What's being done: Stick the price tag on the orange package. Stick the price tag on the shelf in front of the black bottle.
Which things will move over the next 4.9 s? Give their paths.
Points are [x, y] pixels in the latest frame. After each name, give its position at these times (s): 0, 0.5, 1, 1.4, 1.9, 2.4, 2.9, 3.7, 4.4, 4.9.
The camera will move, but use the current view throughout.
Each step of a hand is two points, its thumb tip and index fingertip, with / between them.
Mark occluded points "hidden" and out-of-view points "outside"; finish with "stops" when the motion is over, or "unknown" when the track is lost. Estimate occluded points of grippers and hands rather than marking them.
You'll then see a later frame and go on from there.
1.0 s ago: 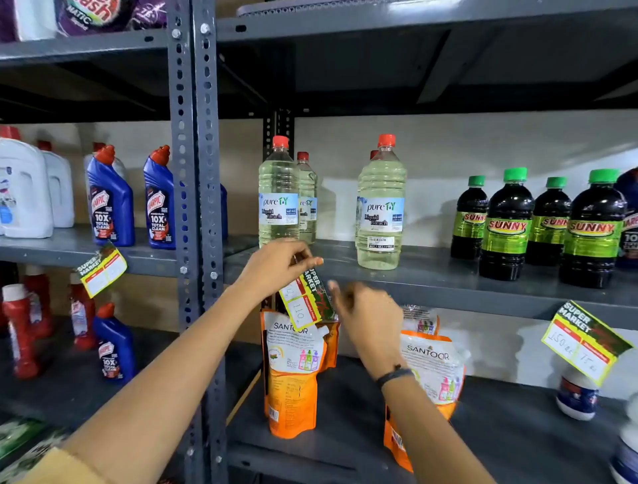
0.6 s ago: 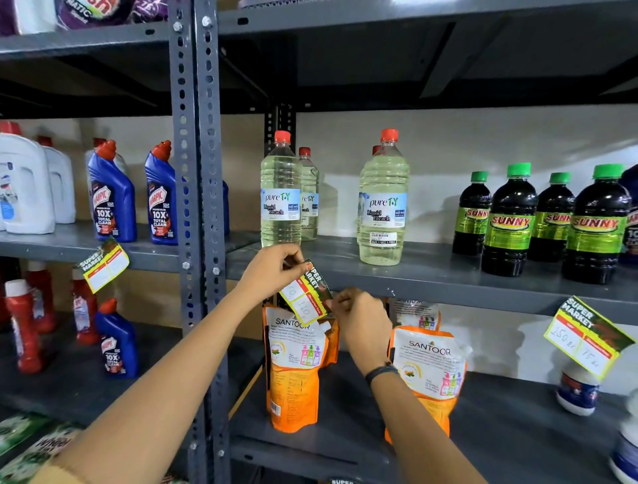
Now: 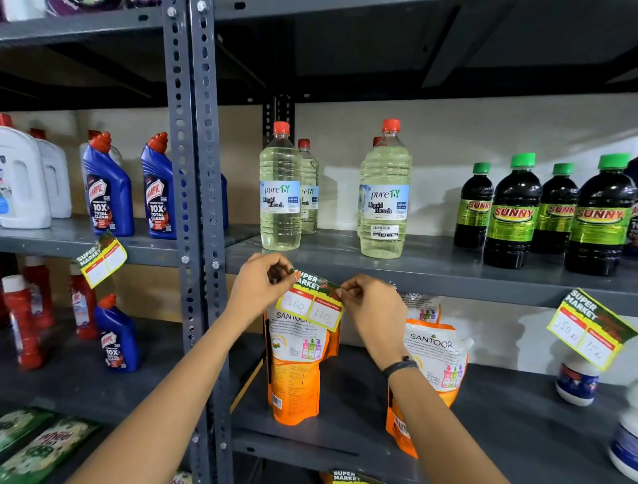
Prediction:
yellow price tag marked 160/110: [312, 300] [319, 296] [324, 288] [329, 288] stops
yellow price tag marked 150/75: [590, 327] [590, 327] [590, 327] [590, 327] [590, 327] [567, 328] [567, 328] [589, 338] [609, 318] [623, 319]
left hand: [298, 277]/[292, 275] [300, 277]/[293, 275] [316, 267]/[304, 256] [325, 264]/[317, 258] [483, 273]/[481, 273] [593, 293]/[581, 288] [583, 295]/[588, 296] [581, 313]/[584, 312] [587, 291]/[582, 291] [622, 287]/[598, 278]
right hand: [340, 287]/[343, 290] [344, 279]/[346, 282] [347, 267]/[355, 269] [350, 269]/[359, 266] [554, 302]/[556, 306] [635, 331]/outside [624, 325]/[633, 331] outside outside outside

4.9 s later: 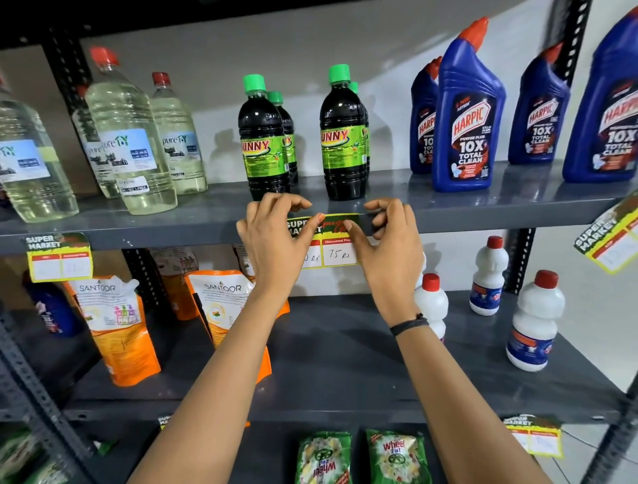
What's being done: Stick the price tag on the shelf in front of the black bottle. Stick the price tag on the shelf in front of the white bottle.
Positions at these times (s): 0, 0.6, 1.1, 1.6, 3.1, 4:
yellow price tag marked 120/90: [613, 234] [613, 234] [596, 231] [599, 233] [574, 231] [573, 231]
left hand: [321, 210]/[307, 204] [513, 220]/[508, 226] [575, 249]/[570, 245] [590, 245]/[598, 246] [569, 210]/[570, 211] [596, 193]/[577, 195]
right hand: [350, 218]/[368, 207] [631, 202]/outside outside outside/[636, 181] outside [633, 203]/outside

